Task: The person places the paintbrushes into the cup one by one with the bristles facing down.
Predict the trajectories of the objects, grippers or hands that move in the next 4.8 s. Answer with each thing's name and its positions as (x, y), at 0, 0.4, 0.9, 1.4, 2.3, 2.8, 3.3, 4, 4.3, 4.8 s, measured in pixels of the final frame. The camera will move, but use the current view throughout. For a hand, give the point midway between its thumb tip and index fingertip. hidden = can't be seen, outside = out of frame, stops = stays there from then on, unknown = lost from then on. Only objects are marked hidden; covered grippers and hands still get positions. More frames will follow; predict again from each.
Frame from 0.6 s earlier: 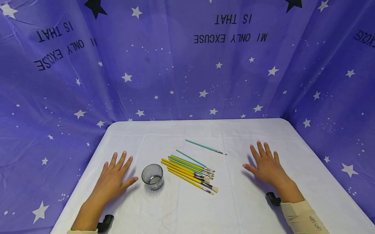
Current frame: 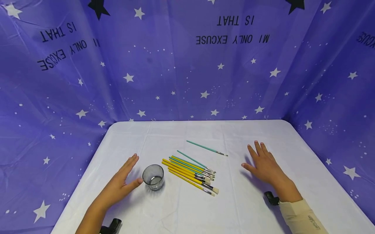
teal paintbrush: (207, 148) (207, 148) (207, 148) (207, 148) (207, 148) (206, 146) (205, 146) (197, 147) (194, 148) (187, 149)
left hand: (140, 169) (151, 172) (153, 176) stops
right hand: (246, 156) (237, 152) (221, 148) (211, 145) (199, 143) (198, 146) (198, 144) (192, 140) (190, 138) (185, 137)

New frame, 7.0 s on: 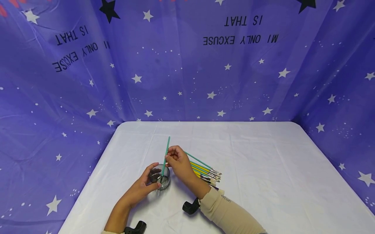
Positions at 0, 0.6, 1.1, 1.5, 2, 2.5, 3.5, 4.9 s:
teal paintbrush: (202, 162) (202, 162) (202, 162) (202, 162) (202, 162) (200, 161) (196, 157) (177, 145)
right hand: (165, 155) (169, 155) (179, 153) (188, 154) (192, 156) (192, 157) (188, 150) (180, 134)

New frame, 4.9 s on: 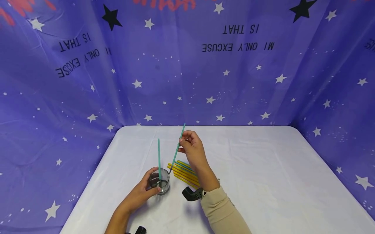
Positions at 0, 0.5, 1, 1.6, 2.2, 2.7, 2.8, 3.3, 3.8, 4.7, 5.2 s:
teal paintbrush: (177, 150) (168, 159) (164, 166) (161, 167) stops
right hand: (180, 138) (170, 146) (165, 154) (163, 158) (178, 152) (192, 148) (192, 150) (189, 161) (189, 164) stops

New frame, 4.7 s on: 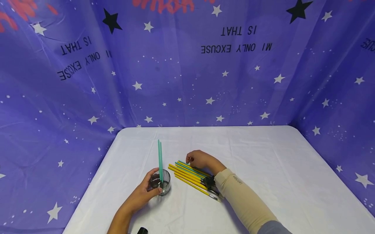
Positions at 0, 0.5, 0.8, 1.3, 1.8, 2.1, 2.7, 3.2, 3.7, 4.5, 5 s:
teal paintbrush: (199, 171) (199, 171) (198, 170) (198, 169) (197, 166) (194, 163) (178, 166) (172, 157) (167, 155) (164, 167) (163, 167)
right hand: (189, 166) (189, 167) (189, 166) (189, 164) (187, 160) (185, 157) (172, 155) (171, 145) (168, 145) (163, 157) (170, 160)

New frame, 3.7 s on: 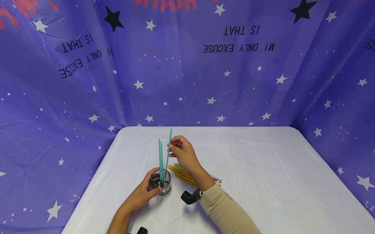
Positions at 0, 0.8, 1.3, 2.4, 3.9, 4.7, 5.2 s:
teal paintbrush: (168, 155) (164, 166) stops
yellow paintbrush: (199, 172) (199, 172) (199, 172) (199, 172) (199, 172) (193, 165) (185, 164)
right hand: (169, 144) (163, 156) (171, 160) (187, 166) (186, 167) (182, 157) (179, 151)

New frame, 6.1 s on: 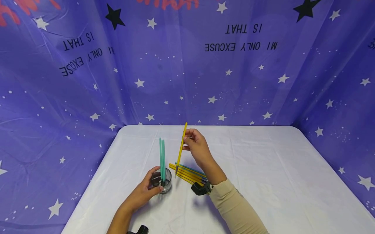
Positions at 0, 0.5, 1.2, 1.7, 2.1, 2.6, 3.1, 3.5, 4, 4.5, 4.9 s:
yellow paintbrush: (181, 150) (173, 154) (167, 164) stops
teal paintbrush: (198, 172) (198, 172) (198, 172) (198, 172) (198, 172) (198, 172) (198, 172) (198, 173) (197, 172) (196, 169) (193, 166)
right hand: (183, 136) (175, 141) (167, 151) (168, 157) (177, 157) (186, 162) (188, 167) (188, 168) (188, 167) (187, 162) (186, 158)

